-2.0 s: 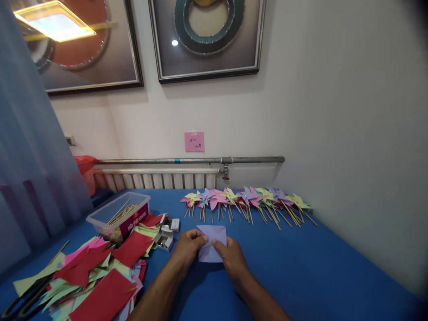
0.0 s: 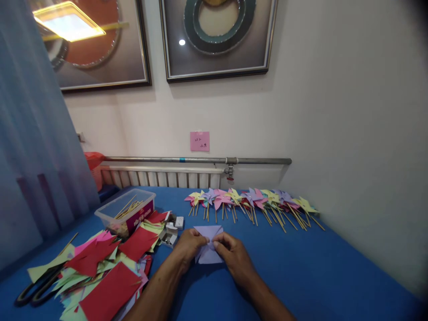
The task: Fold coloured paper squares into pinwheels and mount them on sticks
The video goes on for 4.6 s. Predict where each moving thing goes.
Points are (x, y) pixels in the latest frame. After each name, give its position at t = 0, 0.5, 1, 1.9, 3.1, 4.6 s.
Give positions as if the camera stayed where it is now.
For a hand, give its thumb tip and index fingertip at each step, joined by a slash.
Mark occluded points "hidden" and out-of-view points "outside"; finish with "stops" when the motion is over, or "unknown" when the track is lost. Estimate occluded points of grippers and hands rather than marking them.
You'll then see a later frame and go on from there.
lavender paper pinwheel sheet: (209, 243) (211, 246) (212, 246) (207, 238) (212, 234) (210, 238)
right hand: (214, 242)/(213, 246) (213, 240)/(214, 243) (216, 239)/(217, 239) (211, 244)/(212, 224) (215, 238)/(218, 245) (217, 240)/(212, 241)

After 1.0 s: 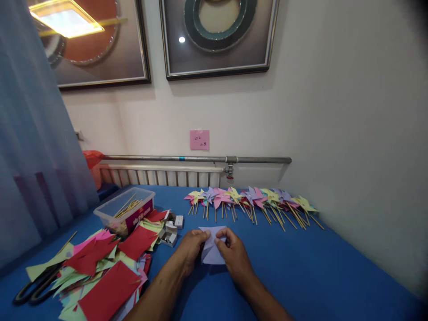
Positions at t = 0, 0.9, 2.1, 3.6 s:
lavender paper pinwheel sheet: (212, 245) (207, 237) (212, 233) (209, 237)
right hand: (215, 238)/(217, 238) (211, 243)/(212, 223) (215, 237)/(218, 244) (217, 239)/(212, 240)

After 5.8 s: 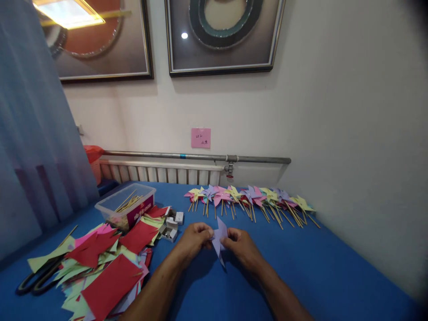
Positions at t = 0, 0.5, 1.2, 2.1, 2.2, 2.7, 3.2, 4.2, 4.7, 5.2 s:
lavender paper pinwheel sheet: (219, 239) (222, 230) (215, 238) (223, 231) (224, 232) (222, 232) (220, 233) (220, 233) stops
left hand: (217, 230)/(213, 236) (214, 220)/(210, 225) (219, 238)/(219, 235) (206, 241)/(207, 246) (196, 233)/(196, 237) (167, 230)/(169, 234) (166, 232)/(167, 235) (168, 221)/(170, 225) (199, 236)/(203, 239) (192, 239)/(196, 244)
right hand: (220, 238)/(220, 241) (222, 230)/(220, 231) (214, 237)/(211, 232) (222, 229)/(224, 229) (222, 229)/(222, 229) unknown

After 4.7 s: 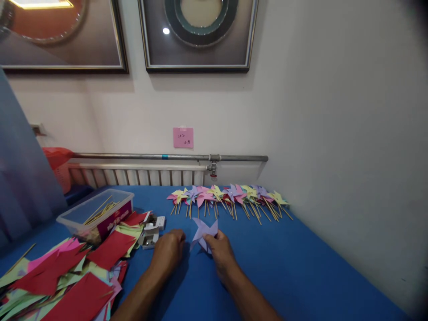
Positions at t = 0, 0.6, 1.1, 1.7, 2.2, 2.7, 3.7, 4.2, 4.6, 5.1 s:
lavender paper pinwheel sheet: (203, 234) (205, 233) (202, 234) (198, 238) (198, 240) (197, 241) (200, 239) stops
left hand: (180, 240)/(184, 243) (173, 244)/(178, 249) (191, 240)/(192, 240) (194, 240)/(193, 242) (194, 239)/(193, 242) (191, 240)/(192, 242) (193, 241)/(196, 242) (192, 239)/(195, 239) (197, 241)/(199, 242) (194, 239)/(196, 244)
right hand: (202, 234)/(201, 230) (203, 234)/(202, 231) (200, 234)/(199, 231) (193, 240)/(190, 236) (192, 240)/(191, 235) unknown

